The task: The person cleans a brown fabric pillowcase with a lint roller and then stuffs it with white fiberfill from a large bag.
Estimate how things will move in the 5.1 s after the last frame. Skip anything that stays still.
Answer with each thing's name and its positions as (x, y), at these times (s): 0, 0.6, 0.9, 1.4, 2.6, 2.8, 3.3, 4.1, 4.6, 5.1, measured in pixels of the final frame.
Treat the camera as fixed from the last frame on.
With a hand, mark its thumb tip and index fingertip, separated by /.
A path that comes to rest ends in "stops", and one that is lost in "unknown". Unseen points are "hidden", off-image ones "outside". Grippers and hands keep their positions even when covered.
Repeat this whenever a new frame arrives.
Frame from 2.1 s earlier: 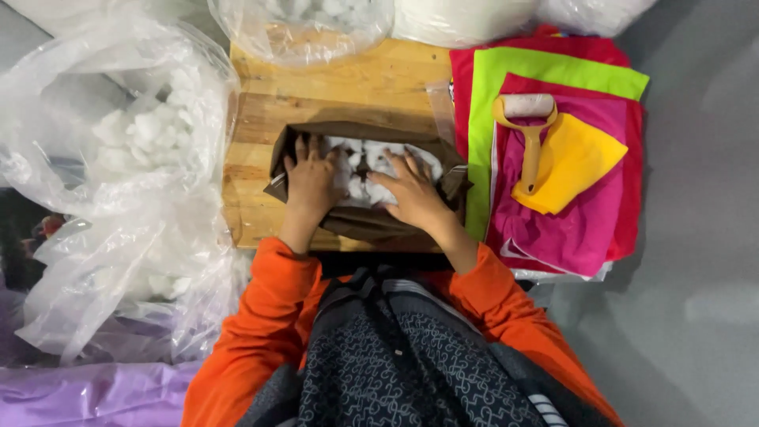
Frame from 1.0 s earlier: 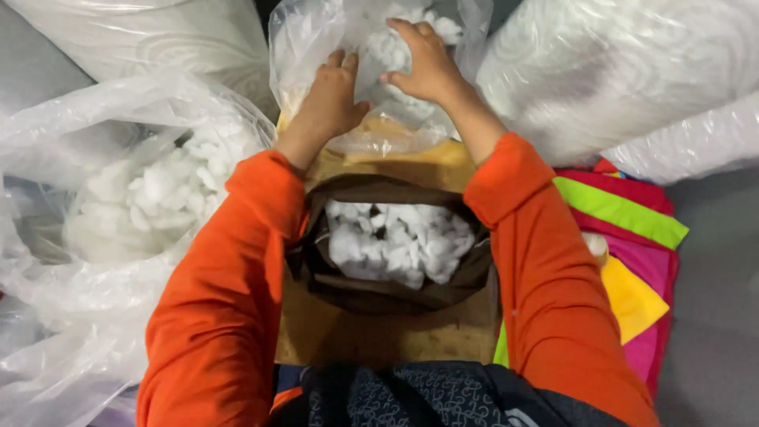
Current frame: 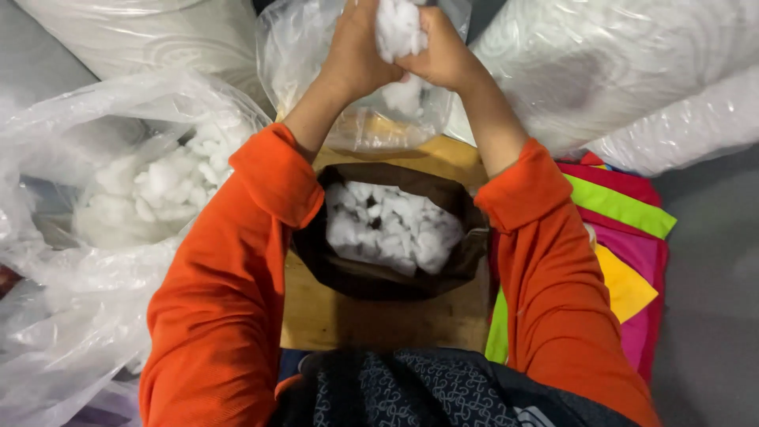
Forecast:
brown fabric pillowcase: (391, 231) (391, 231) (391, 231) (391, 231) (393, 314) (420, 340) stops
small clump of white fiberfill: (400, 30) (396, 193) (389, 237) (424, 304) (400, 288) hidden hidden hidden hidden hidden
left hand: (409, 76)/outside (385, 229)/(376, 170) (357, 239)/(358, 227) (396, 363)/(393, 267) (336, 301)/(342, 271) (398, 348)/(418, 282) (378, 324)/(395, 296) (402, 345)/(419, 282) (393, 316)/(392, 278) (372, 281)/(389, 253)
right hand: (396, 62)/(394, 38) (393, 227)/(394, 205) (403, 260)/(397, 244) (427, 319)/(445, 278) (433, 314)/(433, 293) (445, 327)/(444, 305) (448, 279)/(454, 254) (429, 304)/(432, 271) (444, 291)/(451, 272) (423, 303)/(422, 290)

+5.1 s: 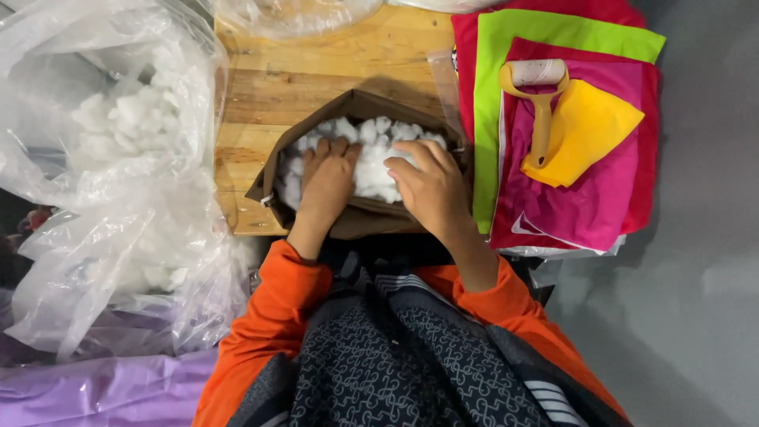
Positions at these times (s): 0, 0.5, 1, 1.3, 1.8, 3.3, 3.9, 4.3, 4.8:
brown fabric pillowcase: (359, 164) (359, 164) (359, 164) (372, 176) (366, 146) (366, 133) (360, 162) (363, 152) (367, 175)
left hand: (347, 178)/(356, 147) (337, 196)/(335, 157) (333, 192)/(334, 170) (286, 196)/(275, 191) (252, 157)/(239, 161) (201, 153)/(191, 138) (178, 183)/(176, 155) (353, 140)/(352, 133) (346, 205)/(339, 130)
right hand: (388, 174)/(385, 163) (389, 166)/(386, 152) (441, 145)/(434, 137) (459, 156)/(467, 150) (477, 137)/(490, 141) (524, 133)/(523, 117) (530, 153)/(538, 135) (385, 159)/(378, 136) (352, 184)/(345, 174)

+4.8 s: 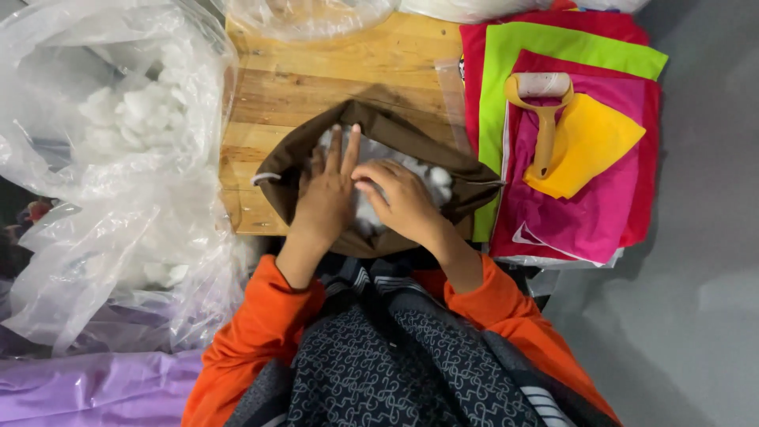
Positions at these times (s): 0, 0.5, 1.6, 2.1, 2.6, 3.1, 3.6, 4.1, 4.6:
brown fabric pillowcase: (374, 178) (371, 172) (357, 143) stops
clump of white fiberfill: hidden hidden hidden hidden (138, 108) (88, 107) outside (363, 133) (377, 114)
left hand: (351, 206)/(347, 132) (345, 189)/(347, 157) (328, 159)/(317, 120) (193, 162)/(167, 140) (120, 106)/(106, 127) (99, 115)/(99, 113) (45, 105)/(46, 113) (383, 154)/(371, 157) (328, 151)/(315, 97)
right hand: (359, 186)/(353, 176) (379, 205)/(370, 178) (375, 144)/(383, 112) (257, 147)/(256, 125) (146, 146)/(147, 89) (115, 144)/(109, 107) (108, 148)/(57, 61) (390, 178)/(385, 140) (405, 141)/(426, 93)

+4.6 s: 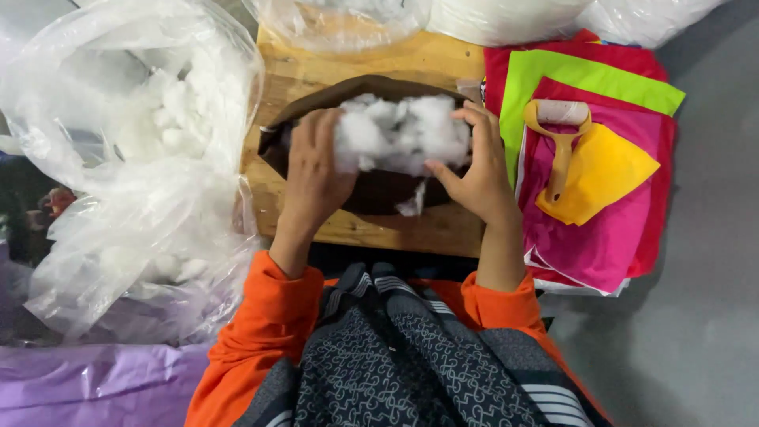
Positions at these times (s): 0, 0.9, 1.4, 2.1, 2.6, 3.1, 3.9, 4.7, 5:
brown fabric pillowcase: (374, 145) (374, 145) (374, 145) (374, 145) (374, 145) (374, 145) (379, 169) (400, 190) (401, 181)
clump of white fiberfill: (401, 134) (414, 153) hidden hidden hidden hidden hidden hidden hidden
left hand: (349, 166)/(342, 114) (408, 240)/(410, 129) (386, 187)/(392, 151) (353, 189)/(364, 153) (334, 181)/(350, 149) (372, 179)/(377, 146) (291, 175)/(288, 161) (314, 194)/(300, 151) (393, 210)/(396, 178)
right hand: (426, 162)/(451, 119) (418, 162)/(431, 126) (403, 182)/(400, 163) (369, 184)/(362, 168) (432, 164)/(428, 142) (409, 174)/(407, 165) (360, 174)/(360, 163) (379, 200)/(366, 192) (413, 207)/(406, 177)

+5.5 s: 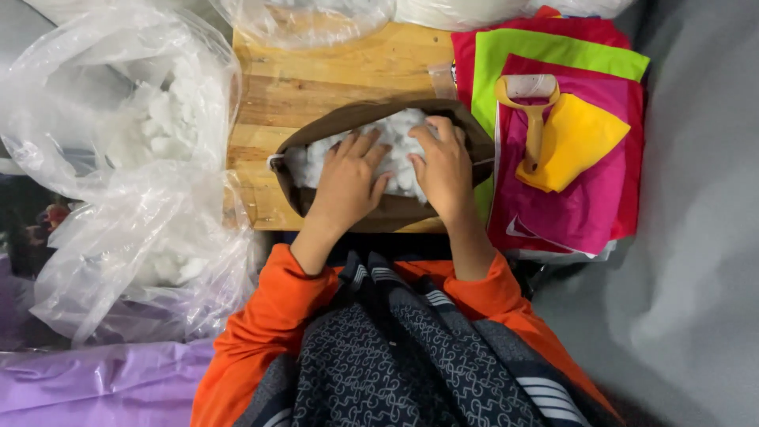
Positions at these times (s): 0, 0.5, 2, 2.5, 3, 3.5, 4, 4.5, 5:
brown fabric pillowcase: (382, 164) (382, 164) (374, 152) (370, 142) (372, 136) (369, 163) (380, 156) stops
left hand: (384, 181)/(386, 153) (255, 161)/(259, 145) (211, 166)/(209, 138) (337, 142)/(340, 144) (339, 183)/(347, 147) (320, 151)/(319, 132) (355, 194)/(347, 177) (371, 200)/(366, 172) (213, 238)/(186, 234)
right hand: (412, 161)/(410, 138) (515, 145)/(508, 146) (529, 128)/(530, 116) (395, 173)/(398, 171) (394, 133)/(386, 87) (416, 200)/(405, 178) (406, 160)/(401, 137) (403, 184)/(405, 159) (358, 206)/(358, 201)

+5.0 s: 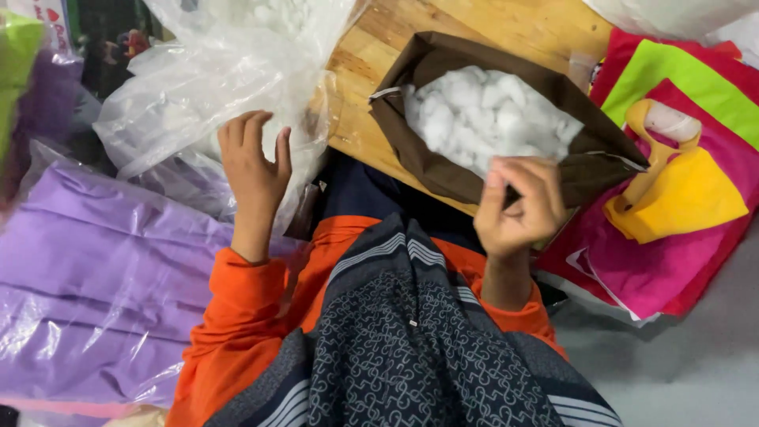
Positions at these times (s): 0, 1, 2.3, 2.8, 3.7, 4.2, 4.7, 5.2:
large clump of white fiberfill: hidden (252, 141) (240, 158) (220, 139) (234, 168) (533, 106) (498, 102) (501, 96)
left hand: (294, 133)/(273, 116) (256, 124)/(248, 125) (265, 199)/(214, 130) (202, 173)/(174, 146) (86, 241)/(137, 186) (484, 114)/(490, 84) (455, 92)/(441, 40) (445, 110)/(447, 108)
right hand: (481, 167)/(484, 162) (249, 148)/(229, 129) (248, 181)/(246, 142) (275, 145)/(282, 88) (524, 159)/(522, 130) (497, 161)/(592, 108) (574, 113)/(625, 93) (520, 137)/(533, 98)

